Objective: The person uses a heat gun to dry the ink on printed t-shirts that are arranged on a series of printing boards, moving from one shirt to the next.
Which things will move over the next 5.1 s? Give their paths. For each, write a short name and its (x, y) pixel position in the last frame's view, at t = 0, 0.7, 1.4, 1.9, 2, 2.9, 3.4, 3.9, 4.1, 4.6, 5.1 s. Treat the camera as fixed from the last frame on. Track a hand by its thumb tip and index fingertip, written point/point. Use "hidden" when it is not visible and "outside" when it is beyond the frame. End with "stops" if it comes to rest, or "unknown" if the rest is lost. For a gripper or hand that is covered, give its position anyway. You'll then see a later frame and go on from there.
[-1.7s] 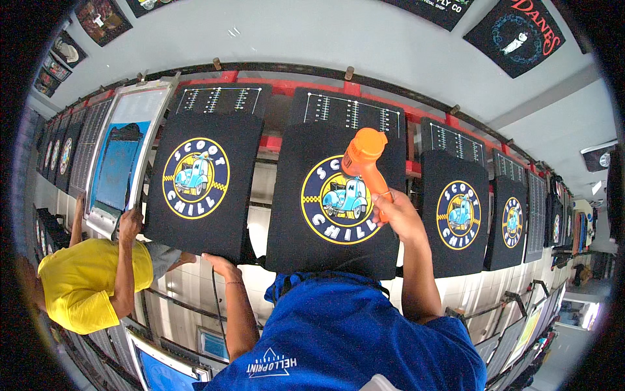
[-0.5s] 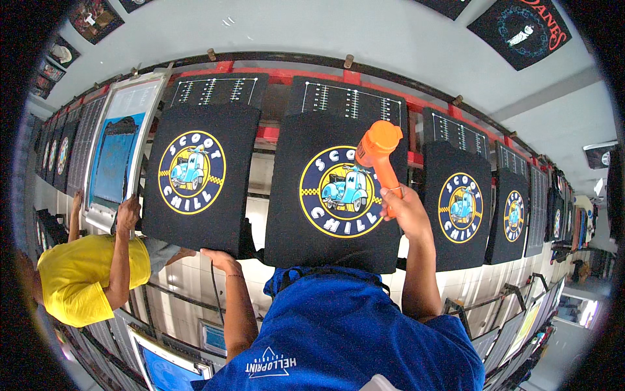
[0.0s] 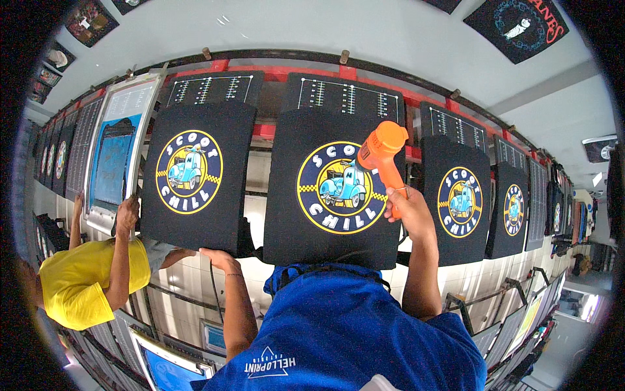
orange heat gun: (383, 152) (374, 154) (377, 159) (382, 170) (383, 174) (391, 193) (393, 197) (386, 197) (386, 192) (387, 179) (382, 168)
right hand: (388, 188)/(386, 197) (382, 192)/(380, 199) (384, 197)/(383, 204) (387, 211)/(386, 215) (389, 214)/(388, 218) (397, 234)/(394, 237) (395, 240)/(393, 243) (389, 240)/(386, 241) (389, 236)/(387, 238) (390, 220)/(386, 225) (385, 209)/(383, 213)

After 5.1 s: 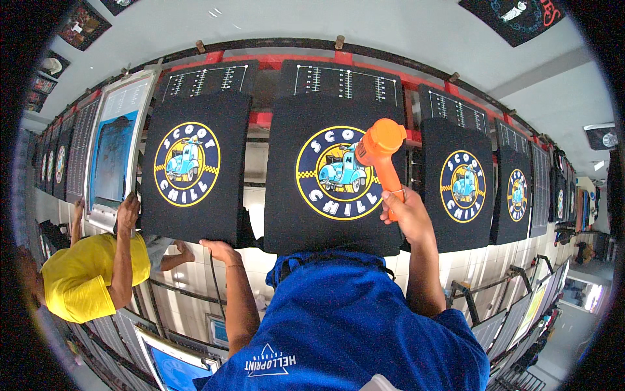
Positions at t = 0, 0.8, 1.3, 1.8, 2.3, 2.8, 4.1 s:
orange heat gun: (382, 150) (360, 141) (355, 165) (370, 174) (370, 181) (351, 178) (333, 162)
black power cord: (215, 280) (199, 283) (217, 253) (208, 278) (211, 274) (221, 272) (241, 269)
left hand: (199, 240)/(213, 236) (187, 245)/(191, 241) (163, 252)/(172, 246) (149, 290)/(156, 291) (154, 299)/(157, 296) (182, 290)/(186, 285) (207, 288)/(214, 285)
right hand: (386, 191)/(385, 196) (367, 181)/(367, 189) (364, 208)/(365, 214) (375, 217)/(375, 222) (373, 225)/(373, 230) (362, 222)/(362, 226) (344, 209)/(346, 213)

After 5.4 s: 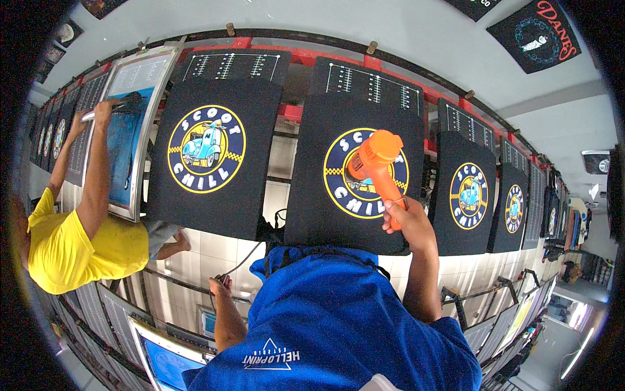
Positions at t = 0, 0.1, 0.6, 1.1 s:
orange heat gun: (376, 160) (384, 160) (389, 154) (379, 144)
right hand: (385, 202)/(383, 206) (388, 202)/(387, 206) (395, 192)/(392, 199) (384, 184)/(382, 189)

